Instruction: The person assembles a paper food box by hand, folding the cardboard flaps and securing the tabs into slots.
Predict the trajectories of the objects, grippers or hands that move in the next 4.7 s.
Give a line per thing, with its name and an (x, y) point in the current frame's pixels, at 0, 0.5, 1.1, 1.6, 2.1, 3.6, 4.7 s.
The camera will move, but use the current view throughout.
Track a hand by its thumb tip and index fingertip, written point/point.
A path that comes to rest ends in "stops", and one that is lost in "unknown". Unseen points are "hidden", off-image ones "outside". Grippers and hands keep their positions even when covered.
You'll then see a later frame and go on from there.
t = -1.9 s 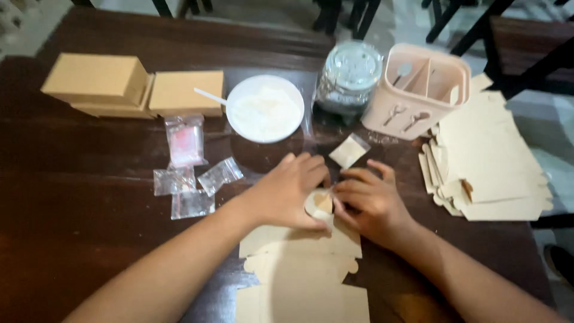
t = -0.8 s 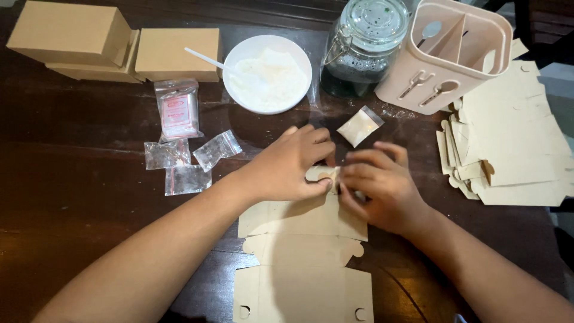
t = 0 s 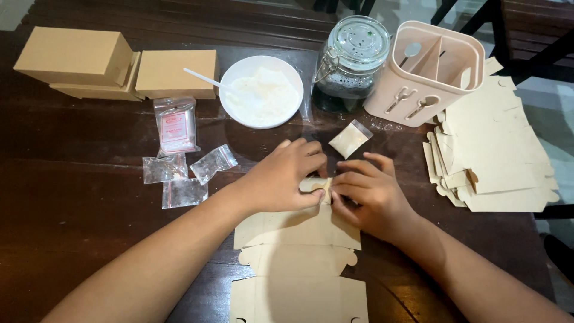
flat cardboard box blank: (298, 262) (297, 261) (299, 261) (298, 261) (298, 260) (298, 261) (303, 244)
right hand: (331, 192)/(336, 194) (332, 192)/(337, 194) (333, 193)/(338, 197) (330, 198)/(338, 202) (330, 204)/(335, 207) (330, 205)/(334, 208) (333, 213)/(323, 188)

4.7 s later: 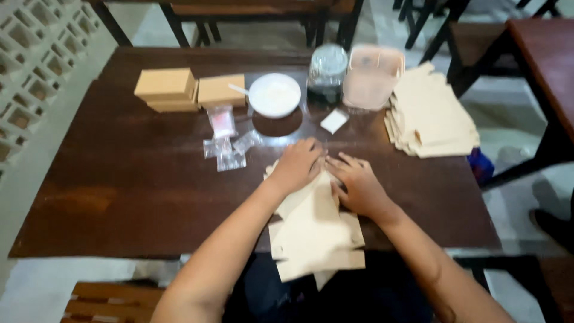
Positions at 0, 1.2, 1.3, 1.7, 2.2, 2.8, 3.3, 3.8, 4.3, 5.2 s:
flat cardboard box blank: (312, 214) (305, 210) (305, 211) (309, 211) (307, 214) (309, 213) (309, 212) (300, 214) stops
black phone: hidden hidden hidden hidden hidden hidden hidden (359, 310) outside (202, 322)
left hand: (320, 163)/(323, 157) (317, 188)/(320, 169) (316, 188)/(319, 169) (318, 190)/(326, 171) (318, 189)/(327, 172) (320, 189)/(327, 171) (319, 185)/(329, 168) outside/(348, 260) outside/(268, 319) (220, 322)/(201, 299)
right hand: (334, 184)/(325, 166) (337, 183)/(327, 163) (337, 182)/(327, 160) (368, 213)/(364, 200) outside outside (386, 321)/outside (370, 296)/(371, 292) (368, 287)/(356, 273) (352, 183)/(345, 178)

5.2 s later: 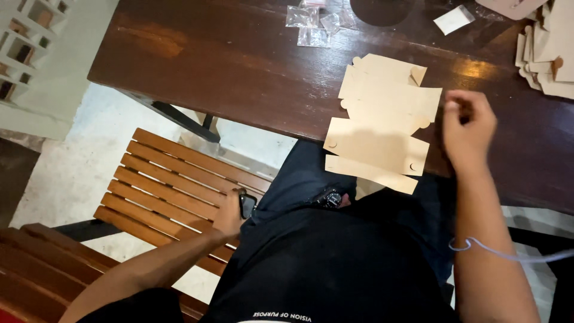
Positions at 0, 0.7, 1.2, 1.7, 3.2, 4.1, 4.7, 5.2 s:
black phone: (246, 205) (245, 206) (237, 227) hidden hidden hidden hidden hidden
left hand: (259, 212)/(244, 189) (256, 214)/(242, 189) (271, 172)/(260, 156) (408, 101)/(417, 78) (406, 99)/(414, 81) (411, 99)/(413, 83) (458, 107)/(458, 99) (416, 109)/(416, 92)
right hand: (454, 105)/(448, 97) (429, 99)/(424, 95) (427, 92)/(424, 83) (421, 99)/(416, 93) (419, 103)/(413, 94) (428, 97)/(425, 74) (421, 99)/(417, 87) (422, 102)/(418, 89)

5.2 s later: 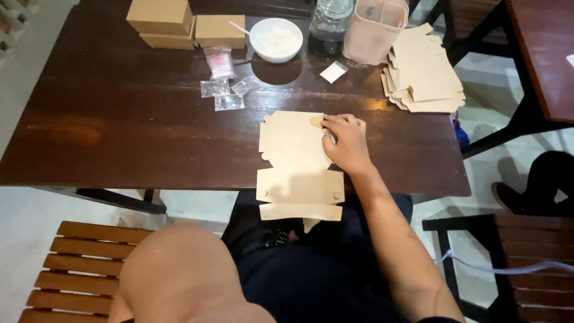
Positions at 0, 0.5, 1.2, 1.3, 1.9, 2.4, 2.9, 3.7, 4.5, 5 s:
left hand: (292, 148)/(291, 135) (297, 166)/(294, 138) (313, 144)/(317, 122) (315, 144)/(317, 123) (313, 144)/(316, 125) (314, 146)/(316, 127) (313, 143)/(316, 123) (313, 144)/(316, 124) (317, 143)/(318, 124) (319, 146)/(319, 125)

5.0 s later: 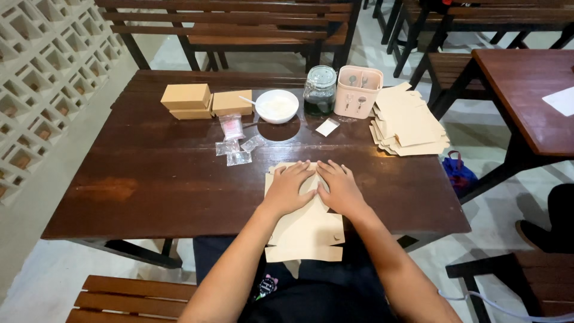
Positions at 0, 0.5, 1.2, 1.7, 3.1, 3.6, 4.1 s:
flat cardboard box blank: (304, 211) (275, 212) (272, 197) stops
left hand: (316, 192)/(315, 174) (305, 204)/(313, 188) (310, 199)/(312, 184) (315, 209)/(311, 185) (317, 213)/(313, 189) stops
right hand: (319, 185)/(317, 169) (320, 208)/(317, 191) (320, 190)/(320, 189) (320, 191)/(320, 191) (325, 189)/(325, 189) (318, 194)/(317, 194) (317, 195)/(318, 196)

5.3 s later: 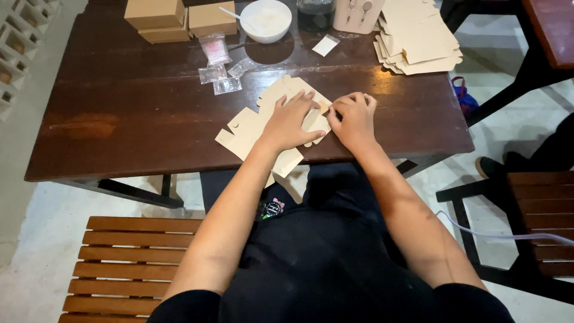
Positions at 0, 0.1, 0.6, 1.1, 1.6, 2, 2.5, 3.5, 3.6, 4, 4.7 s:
right hand: (332, 110)/(331, 111) (327, 113)/(326, 114) (326, 114)/(326, 114) (322, 117)/(323, 118) (322, 116)/(322, 118) (324, 113)/(324, 115) (321, 117)/(321, 119) (325, 113)/(325, 112) (328, 112)/(328, 112) (329, 111)/(329, 113) (325, 120)/(327, 121)

